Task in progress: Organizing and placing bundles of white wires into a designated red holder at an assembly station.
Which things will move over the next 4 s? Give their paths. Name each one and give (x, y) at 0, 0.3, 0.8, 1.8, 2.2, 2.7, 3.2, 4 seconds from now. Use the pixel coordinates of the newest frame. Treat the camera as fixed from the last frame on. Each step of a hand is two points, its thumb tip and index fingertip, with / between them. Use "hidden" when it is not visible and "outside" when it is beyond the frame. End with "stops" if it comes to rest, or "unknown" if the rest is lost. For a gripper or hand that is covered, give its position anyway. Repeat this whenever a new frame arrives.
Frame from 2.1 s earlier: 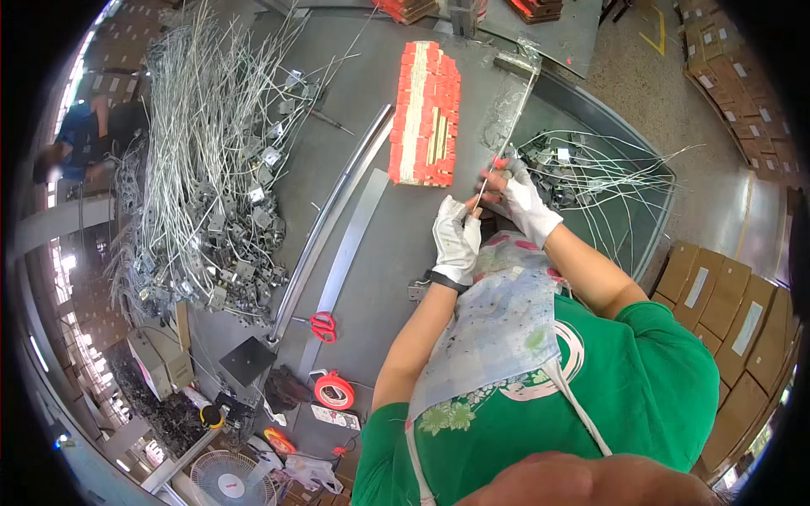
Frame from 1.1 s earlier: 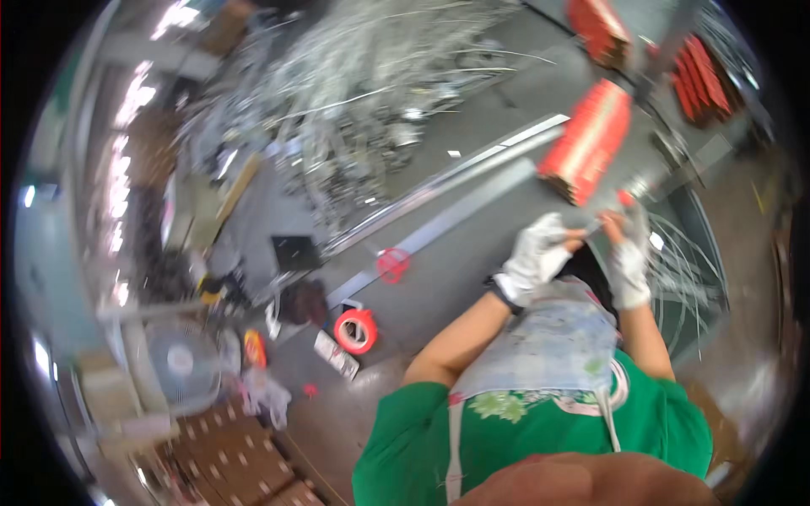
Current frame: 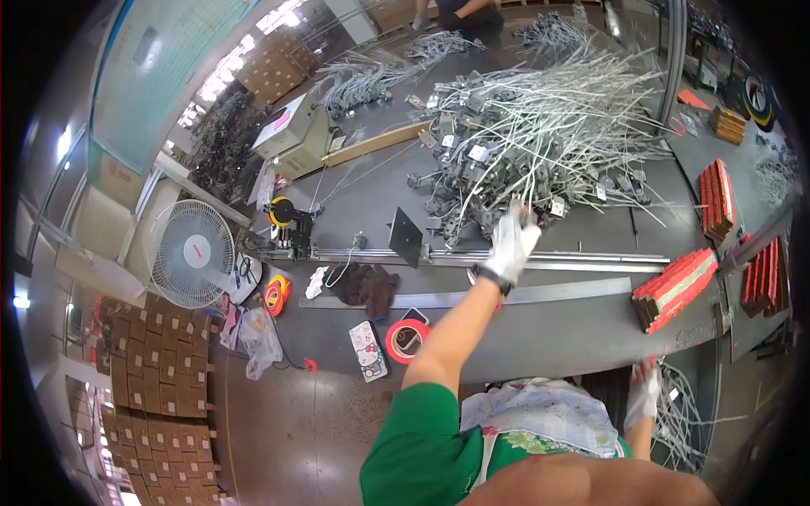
white wire with metal terminal block: (526, 171) (522, 219) (495, 284) (517, 303) (607, 339) (640, 355) (641, 355) (653, 350)
left hand: (535, 231)/(526, 215) (519, 302)/(515, 284) (445, 396)/(448, 383) (433, 419)/(433, 416) (483, 360)/(486, 354) (631, 360)/(637, 352) (636, 359)/(638, 354) (644, 354)/(646, 349)
right hand: (651, 361)/(649, 355) (558, 317)/(563, 309) (500, 278)/(489, 278) (542, 241)/(534, 242) (670, 306)/(666, 298) (664, 344)/(662, 339) (654, 361)/(649, 362) (668, 359)/(666, 357)

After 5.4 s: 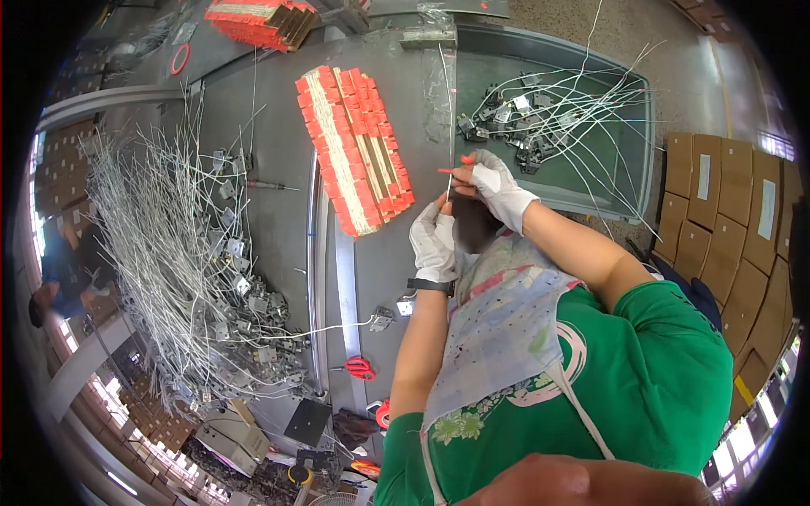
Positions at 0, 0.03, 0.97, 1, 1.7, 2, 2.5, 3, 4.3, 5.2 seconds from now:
white wire with metal terminal block: (449, 187) (450, 187) (472, 228) (476, 222) hidden hidden hidden hidden hidden hidden
white wire with metal terminal block: (314, 330) (314, 330) (314, 330) (314, 330) (315, 331) (381, 332) (434, 199) (451, 173) (440, 216) (451, 295)
left hand: (447, 205)/(443, 194) (448, 206)/(444, 194) (466, 261)/(465, 239) (457, 262)/(452, 240) (386, 326)/(389, 313) (417, 345)/(418, 331) (437, 231)/(430, 214) (452, 204)/(446, 187) (447, 237)/(437, 217) (436, 298)/(423, 289)
right hand: (458, 168)/(465, 160) (457, 168)/(464, 160) (469, 203)/(491, 186) (488, 187)/(506, 174) (383, 294)/(373, 273) (322, 314)/(316, 293) (439, 125)/(425, 123) (445, 120)/(438, 126) (455, 205)/(458, 199) (473, 230)/(494, 218)

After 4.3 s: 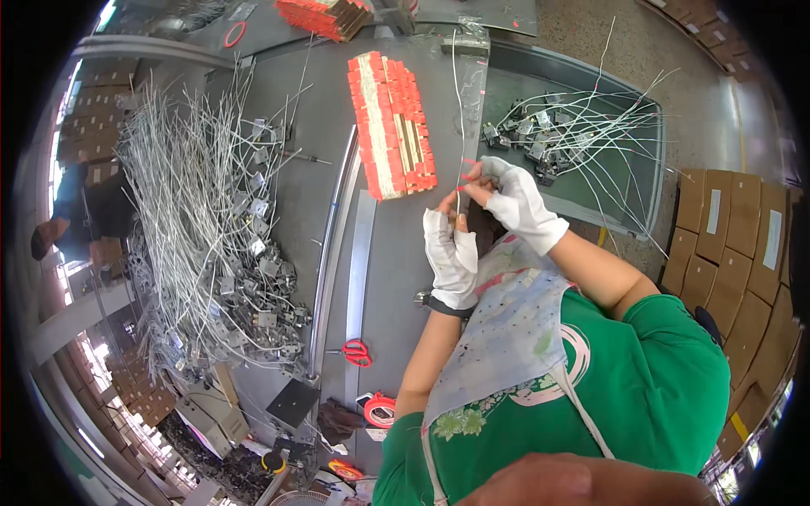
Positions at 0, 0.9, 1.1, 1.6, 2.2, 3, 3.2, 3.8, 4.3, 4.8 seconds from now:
white wire with metal terminal block: (458, 192) (438, 299) (568, 162) hidden hidden hidden hidden hidden hidden hidden
white wire with metal terminal block: hidden hidden hidden (283, 306) (450, 213) (469, 180) (471, 178) (463, 186) (472, 210) (607, 142)
left hand: (462, 217)/(455, 198) (447, 267)/(436, 251) (349, 297)/(326, 300) (328, 333)/(338, 326) (443, 278)/(440, 262) (469, 200)/(464, 188) (471, 199)/(466, 187) (460, 212)/(459, 198) (464, 246)/(465, 229) (294, 289)/(277, 293)
right hand: (473, 186)/(476, 182) (488, 198)/(507, 190) (604, 113)/(604, 119) (414, 238)/(411, 230) (462, 123)/(451, 119) (483, 158)/(483, 159) (477, 169)/(475, 175) (469, 171)/(460, 168) (472, 185)/(477, 181) (624, 124)/(624, 127)

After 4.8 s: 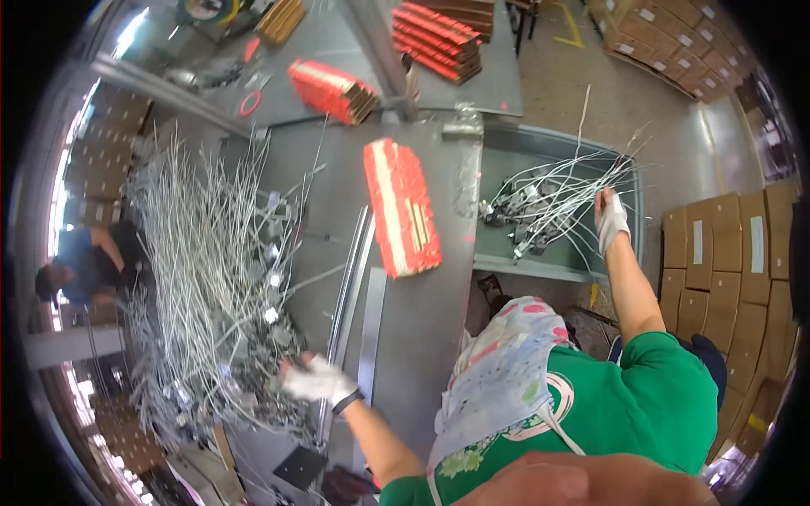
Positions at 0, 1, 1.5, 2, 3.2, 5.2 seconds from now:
white wire with metal terminal block: hidden (338, 378) (408, 323) (462, 247) (464, 243) (560, 193)
left hand: (304, 356)/(287, 358) (415, 415)/(390, 402) (411, 374)/(400, 355) (457, 279)/(455, 270) (469, 260)/(461, 249) (338, 319)/(327, 315)
right hand: (600, 182)/(600, 185) (370, 385)/(371, 369) (405, 276)/(394, 266) (460, 195)/(453, 195) (441, 237)/(441, 240) (572, 171)/(585, 160)

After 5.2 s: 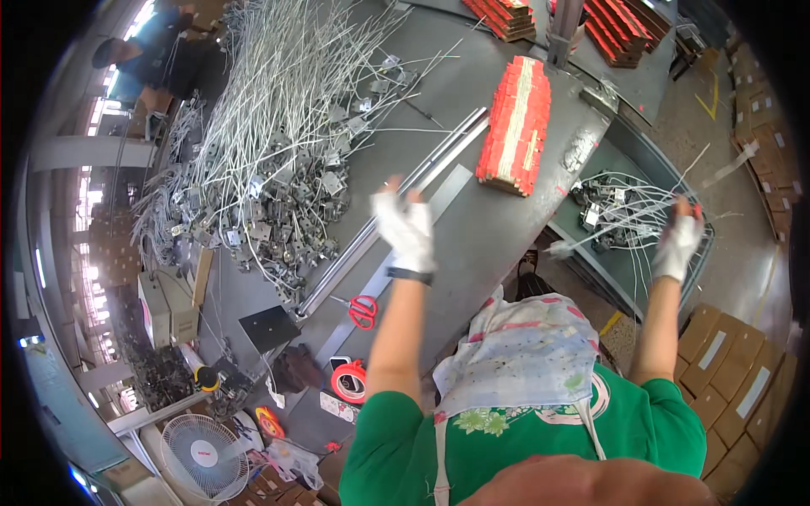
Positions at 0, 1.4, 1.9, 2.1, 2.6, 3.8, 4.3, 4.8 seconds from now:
white wire with metal terminal block: hidden (424, 265) (546, 213) (553, 202) (557, 213) (586, 217) (657, 226) hidden
left hand: (410, 191)/(398, 183) (413, 339)/(393, 314) (524, 246)/(530, 233) (544, 224)/(548, 213) (551, 228)/(554, 216) (505, 240)/(505, 213) (264, 233)/(238, 233) (294, 243)/(287, 239)
right hand: (679, 201)/(691, 202) (424, 214)/(418, 200) (573, 156)/(563, 150) (576, 150)/(564, 146) (574, 203)/(575, 202) (600, 198)/(611, 195) (667, 221)/(663, 226) (498, 211)/(505, 200)

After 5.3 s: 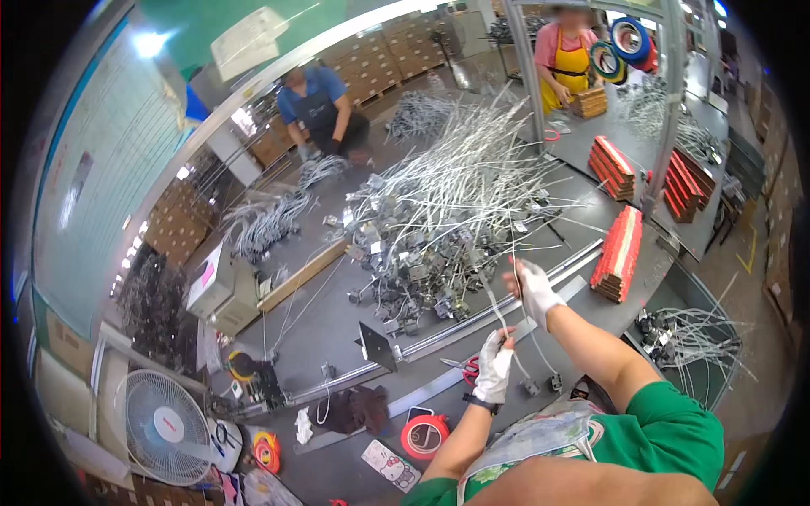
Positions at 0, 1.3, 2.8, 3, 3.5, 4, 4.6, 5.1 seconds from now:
white wire with metal terminal block: (520, 293) (627, 318) (629, 320) (629, 322) (636, 313) (639, 304) (682, 289) hidden
white wire with metal terminal block: (492, 301) (552, 254) (552, 254) (552, 254) (552, 254) (552, 254) (552, 254) (562, 264)
left hand: (513, 338)/(512, 328) (617, 338)/(614, 332) (629, 326)/(628, 319) (629, 328)/(628, 321) (634, 322)/(633, 315) (635, 318)/(634, 310) (621, 321)/(621, 304) (545, 326)/(548, 328)
right hand: (517, 261)/(510, 259) (640, 289)/(633, 286) (636, 323)/(635, 324) (636, 317)/(632, 322) (644, 304)/(638, 311) (648, 297)/(654, 292) (685, 287)/(688, 291) (627, 313)/(621, 312)

